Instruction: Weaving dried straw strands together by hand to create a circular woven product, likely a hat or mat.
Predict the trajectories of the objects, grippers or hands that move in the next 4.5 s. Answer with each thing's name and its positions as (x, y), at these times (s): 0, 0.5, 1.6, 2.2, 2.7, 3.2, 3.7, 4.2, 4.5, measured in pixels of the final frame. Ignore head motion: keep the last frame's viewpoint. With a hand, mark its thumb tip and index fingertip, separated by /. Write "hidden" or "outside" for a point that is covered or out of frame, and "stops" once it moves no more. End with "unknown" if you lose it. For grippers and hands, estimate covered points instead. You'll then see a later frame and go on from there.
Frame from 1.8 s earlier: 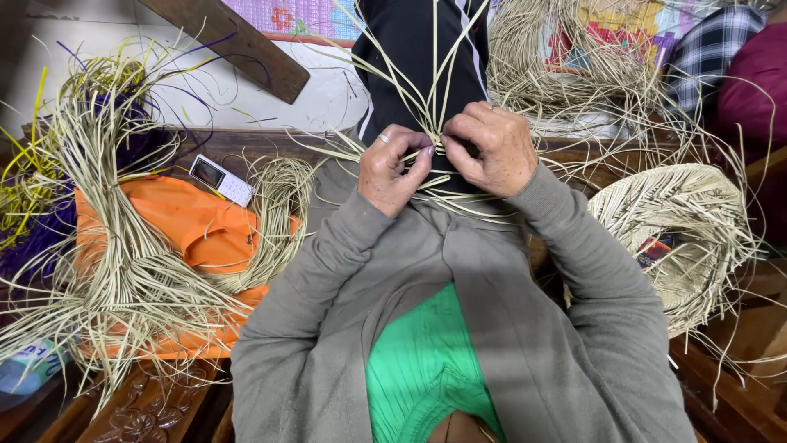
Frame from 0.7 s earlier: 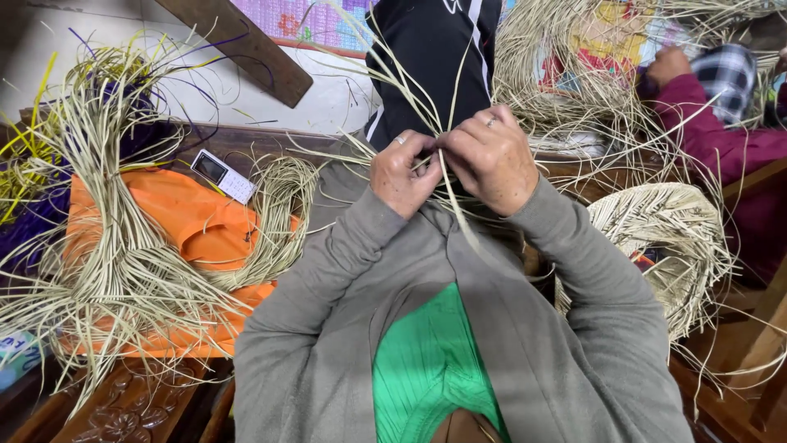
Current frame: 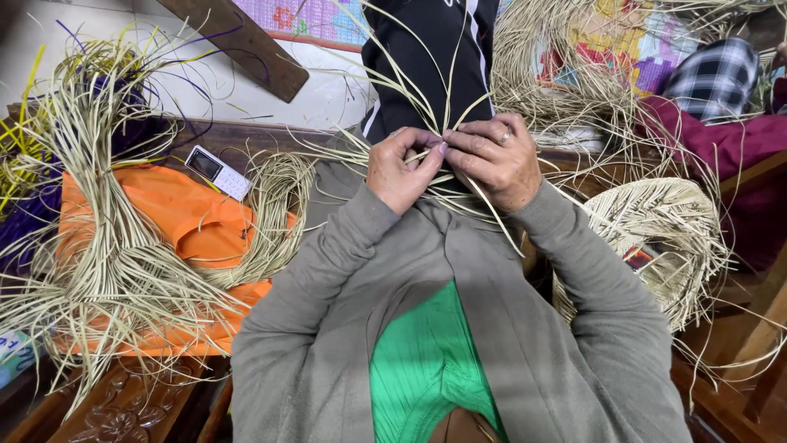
left hand: (440, 146)/(439, 140) (439, 147)/(439, 147) (439, 142)/(436, 144) (437, 140)/(434, 145) (438, 141)/(434, 141) (433, 138)/(433, 131) (125, 152)/(146, 81) (437, 148)/(423, 133) (445, 149)/(435, 147)
right hand: (448, 161)/(445, 157) (460, 152)/(464, 152) (445, 138)/(451, 125) (532, 139)/(525, 153) (561, 152)/(568, 138) (444, 148)/(444, 140) (444, 142)/(441, 135) (447, 144)/(442, 136) (452, 148)/(450, 136)

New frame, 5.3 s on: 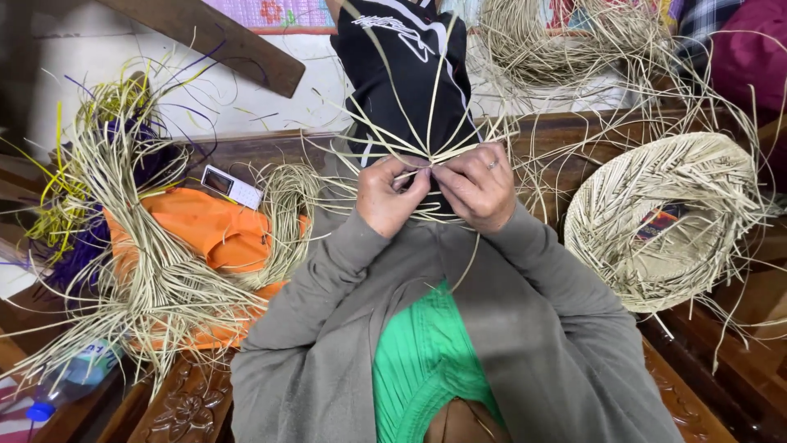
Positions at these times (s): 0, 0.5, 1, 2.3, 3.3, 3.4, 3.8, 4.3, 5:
small straw weaving with radiating strands: (430, 161) (421, 172) (417, 165) (419, 169) (419, 170) (419, 170) (417, 170) (412, 153) (411, 155)
left hand: (427, 172)/(426, 166) (423, 183)/(419, 180) (411, 173)/(416, 166) (413, 174)/(415, 170) (412, 172)/(412, 171) (411, 171)/(411, 171) (412, 172)/(408, 170) (410, 158)/(405, 166) (409, 232)/(418, 218)
right hand: (437, 176)/(433, 171) (412, 186)/(413, 182) (422, 197)/(425, 199) (425, 178)/(425, 173) (424, 169)/(428, 168) (424, 172)/(430, 172) (416, 187)/(424, 185) (473, 182)/(470, 183) (430, 254)/(431, 247)

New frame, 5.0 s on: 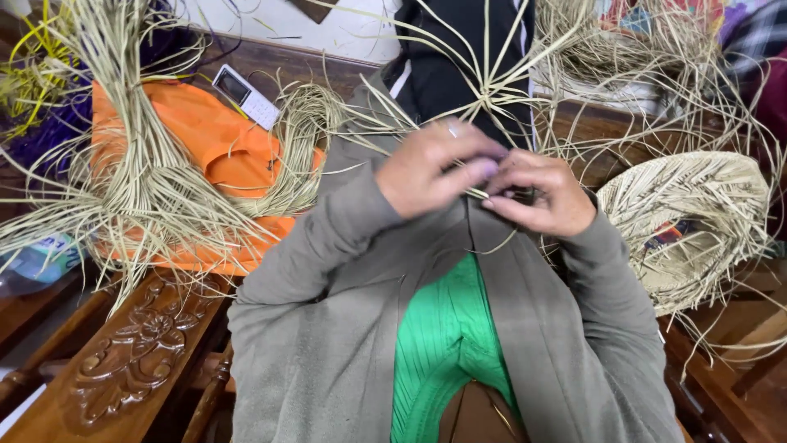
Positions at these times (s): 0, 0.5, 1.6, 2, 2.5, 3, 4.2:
loose straw strands: (477, 193) (480, 171) (510, 86) hidden hidden hidden hidden
left hand: (493, 161)/(502, 150) (384, 177)/(386, 179) (362, 150)/(362, 156) (262, 77)/(276, 85) (445, 92)/(446, 86) (362, 153)/(356, 162) (460, 107)/(454, 99)
right hand: (486, 201)/(488, 194) (599, 166)/(592, 168) (663, 59)/(671, 52) (533, 91)/(531, 88) (491, 94)/(490, 88) (481, 91)/(482, 89) (480, 95)/(482, 93)

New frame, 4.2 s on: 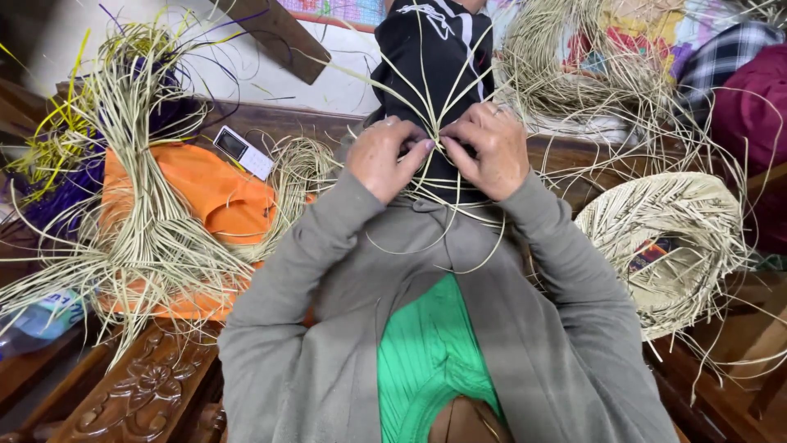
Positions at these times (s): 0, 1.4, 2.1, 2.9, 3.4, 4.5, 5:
small straw weaving with radiating strands: (435, 140) (440, 136) (439, 140) (449, 149) (451, 149) stops
left hand: (427, 147)/(422, 141) (437, 143)/(437, 143) (432, 142)/(434, 143) (443, 144)/(445, 145) (448, 144)/(449, 145) (458, 150)/(452, 152) (451, 150)/(452, 151)
right hand: (443, 137)/(445, 134) (451, 144)/(446, 138) (441, 145)/(438, 143) (452, 154)/(456, 153) (453, 155)/(459, 153) (475, 157)/(477, 150) (461, 147)/(467, 144)

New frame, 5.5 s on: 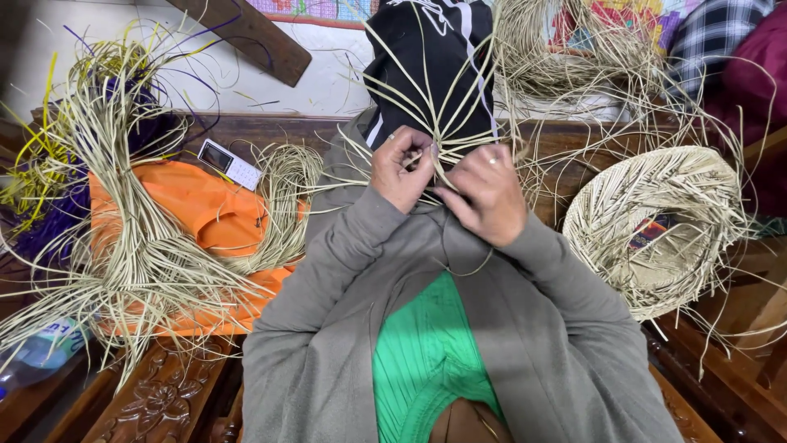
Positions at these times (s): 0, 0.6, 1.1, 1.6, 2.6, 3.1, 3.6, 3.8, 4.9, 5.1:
small straw weaving with radiating strands: (437, 148) (441, 148) (446, 138) (444, 140) (448, 135) (443, 126) (444, 145) stops
left hand: (433, 146)/(431, 147) (436, 151)/(434, 151) (445, 151)/(440, 155) (447, 152)/(443, 155) (428, 107)/(422, 88) (386, 97)/(390, 102) (441, 146)/(440, 143) (444, 149)/(446, 144) (439, 146)/(440, 142) (435, 147)/(436, 142)
right hand: (441, 187)/(450, 183) (586, 158)/(585, 157) (460, 133)/(459, 135) (456, 139)/(466, 137) (425, 141)/(429, 142) (333, 149)/(345, 156) (408, 220)/(416, 223) (454, 149)/(453, 138) (451, 173)/(451, 173) (451, 174)/(450, 174)

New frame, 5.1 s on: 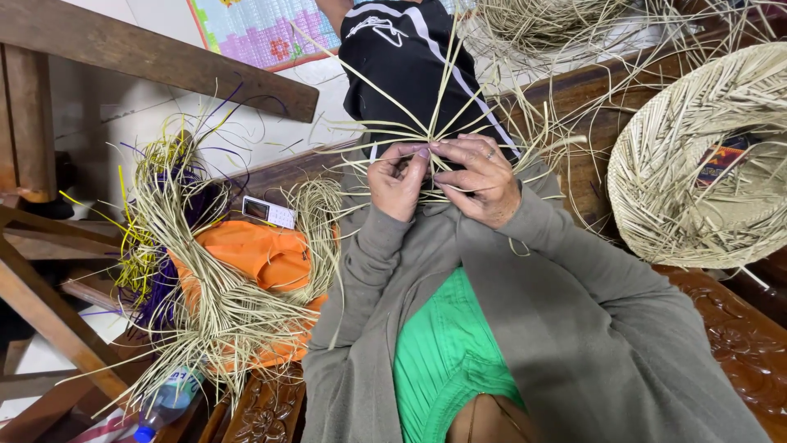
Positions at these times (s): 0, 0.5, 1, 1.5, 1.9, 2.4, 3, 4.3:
left hand: (425, 152)/(426, 146) (408, 185)/(396, 201) (427, 157)/(424, 153) (422, 154)/(423, 155) (423, 159)/(424, 159) (425, 154)/(427, 155) (425, 157)/(428, 153) (430, 164)/(427, 162)
right hand: (434, 180)/(434, 180) (435, 183)/(434, 181) (435, 187)/(433, 184) (438, 182)/(435, 178) (435, 186)/(433, 184) (439, 169)/(445, 169) (435, 172)/(430, 171) (427, 158)/(429, 150)

